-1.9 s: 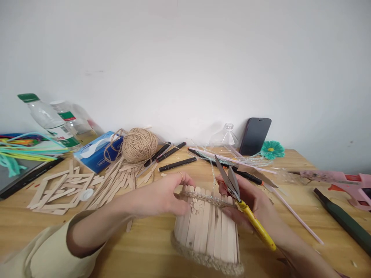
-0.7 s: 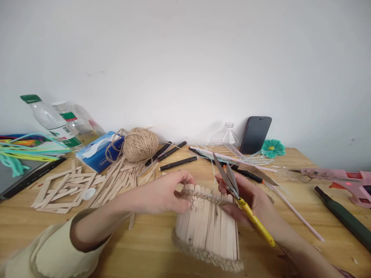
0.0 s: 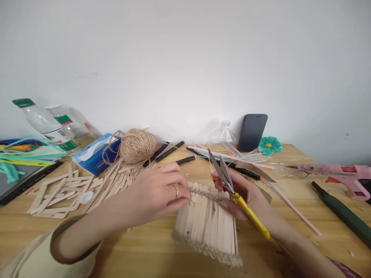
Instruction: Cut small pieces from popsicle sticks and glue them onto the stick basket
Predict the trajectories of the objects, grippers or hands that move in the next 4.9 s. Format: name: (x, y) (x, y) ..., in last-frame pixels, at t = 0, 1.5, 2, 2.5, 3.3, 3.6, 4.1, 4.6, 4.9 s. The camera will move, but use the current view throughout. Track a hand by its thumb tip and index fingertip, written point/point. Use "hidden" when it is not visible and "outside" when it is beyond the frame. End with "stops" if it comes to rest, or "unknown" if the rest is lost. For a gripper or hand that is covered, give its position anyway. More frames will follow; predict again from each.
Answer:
popsicle stick basket with twine trim: (208, 224) (208, 225) (209, 226) (208, 228) (208, 230) stops
red and yellow handled scissors: (235, 195) (234, 194) (236, 196) (236, 199) (236, 200) (237, 202) (238, 205) stops
left hand: (188, 196)/(189, 200) (187, 197)/(186, 200) (187, 197)/(187, 190) (185, 203)/(196, 190) (186, 206)/(193, 190) (188, 209)/(192, 192) (192, 207)/(192, 194) (189, 207)/(191, 194) (186, 207)/(190, 194)
right hand: (217, 201)/(212, 180) (216, 201)/(212, 179) (216, 202)/(212, 179) (216, 204)/(210, 182) (215, 204)/(210, 182) (217, 207)/(210, 184) stops

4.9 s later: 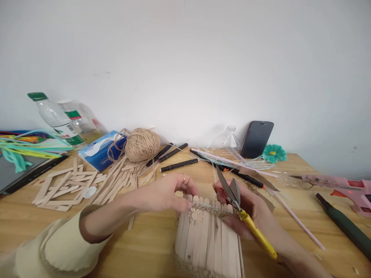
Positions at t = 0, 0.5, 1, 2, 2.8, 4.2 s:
popsicle stick basket with twine trim: (209, 237) (208, 235) (201, 184) (196, 150) (198, 157) (197, 161)
red and yellow handled scissors: (242, 212) (243, 210) (260, 187) (234, 190) (234, 192) (264, 187)
left hand: (190, 209)/(194, 197) (193, 205)/(196, 194) (190, 178)/(190, 161) (183, 160)/(188, 155) (182, 168)/(196, 161) (183, 168)/(191, 158)
right hand: (221, 215)/(213, 190) (220, 212)/(217, 185) (241, 182)/(256, 159) (234, 194)/(239, 175) (239, 193)/(238, 179) (247, 182)/(250, 170)

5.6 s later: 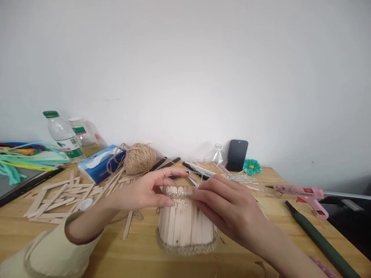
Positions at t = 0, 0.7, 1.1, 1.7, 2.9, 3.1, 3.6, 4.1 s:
popsicle stick basket with twine trim: (187, 220) (184, 222) (182, 200) (184, 180) (193, 179) (194, 179) (195, 181) (178, 171)
left hand: (176, 202)/(187, 174) (177, 204)/(188, 177) (171, 190)/(181, 170) (174, 183)/(177, 169) (174, 189)/(171, 192) (174, 191)/(171, 195) (173, 192)/(170, 198) (169, 184)/(170, 183)
right hand: (200, 197)/(194, 202) (191, 197)/(192, 206) (230, 167)/(227, 179) (189, 187)/(198, 167) (196, 195)/(212, 166) (198, 198)/(212, 169) (203, 201)/(218, 172) (233, 191)/(238, 171)

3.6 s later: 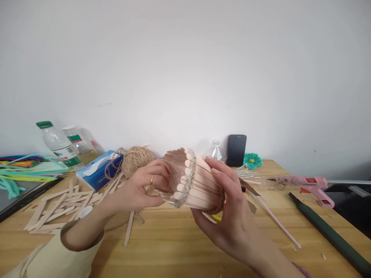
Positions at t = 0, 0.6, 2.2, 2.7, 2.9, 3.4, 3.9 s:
popsicle stick basket with twine trim: (191, 181) (175, 172) (201, 193) (186, 201) (181, 203) (169, 198) (161, 201)
left hand: (170, 194)/(166, 200) (167, 186)/(168, 185) (190, 204)/(194, 196) (180, 205)/(185, 192) (179, 209)/(185, 195) (156, 209)/(159, 198) (145, 220)/(146, 210)
right hand: (201, 201)/(210, 169) (231, 187)/(235, 167) (295, 192)/(301, 200) unknown

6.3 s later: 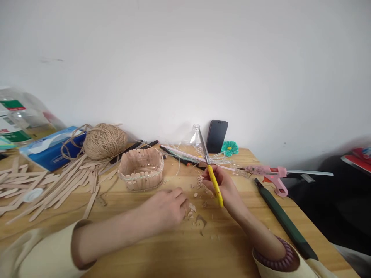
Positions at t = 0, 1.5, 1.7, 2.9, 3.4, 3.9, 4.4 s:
red and yellow handled scissors: (211, 172) (207, 186) (208, 186) hidden (200, 193) (203, 192) (198, 195)
wooden popsicle stick: hidden (182, 203) (183, 203) (176, 176) (173, 180) (171, 179) (171, 176)
left hand: (183, 206)/(185, 210) (188, 203)/(182, 201) (188, 204)/(184, 201) (180, 178)/(182, 186) (180, 179)/(175, 191) (178, 176)/(177, 187) (180, 173)/(177, 181)
right hand: (202, 179)/(206, 174) (186, 197)/(200, 182) (188, 194)/(201, 181) unknown

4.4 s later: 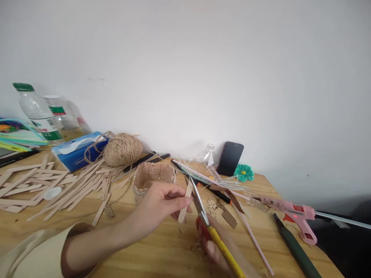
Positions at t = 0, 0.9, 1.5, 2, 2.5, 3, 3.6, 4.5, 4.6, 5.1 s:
red and yellow handled scissors: (209, 225) (214, 219) (228, 225) (270, 216) (270, 248) (276, 241) (238, 224) (229, 222) (230, 226) (233, 225)
wooden popsicle stick: (185, 202) (191, 202) (192, 222) (193, 217) (186, 246) hidden hidden (198, 216) stops
small cut piece of popsicle stick: hidden hidden hidden hidden (206, 224) (209, 225) (212, 227) (199, 231) stops
left hand: (195, 199)/(190, 207) (193, 208)/(195, 211) (189, 224)/(190, 225) (194, 212)/(190, 216) (196, 236)/(195, 245) (203, 222)/(201, 228) (217, 227)/(211, 230) (199, 232)/(194, 233) (199, 234)/(194, 234) (204, 236)/(197, 231)
right hand: (206, 244)/(198, 236) (210, 229)/(204, 230) (199, 231)/(206, 229) (236, 210)/(243, 218) (251, 245)/(248, 251) (254, 238)/(253, 242) (216, 230)/(225, 222) (200, 231)/(210, 229) (202, 231)/(213, 230) (202, 232)/(215, 231)

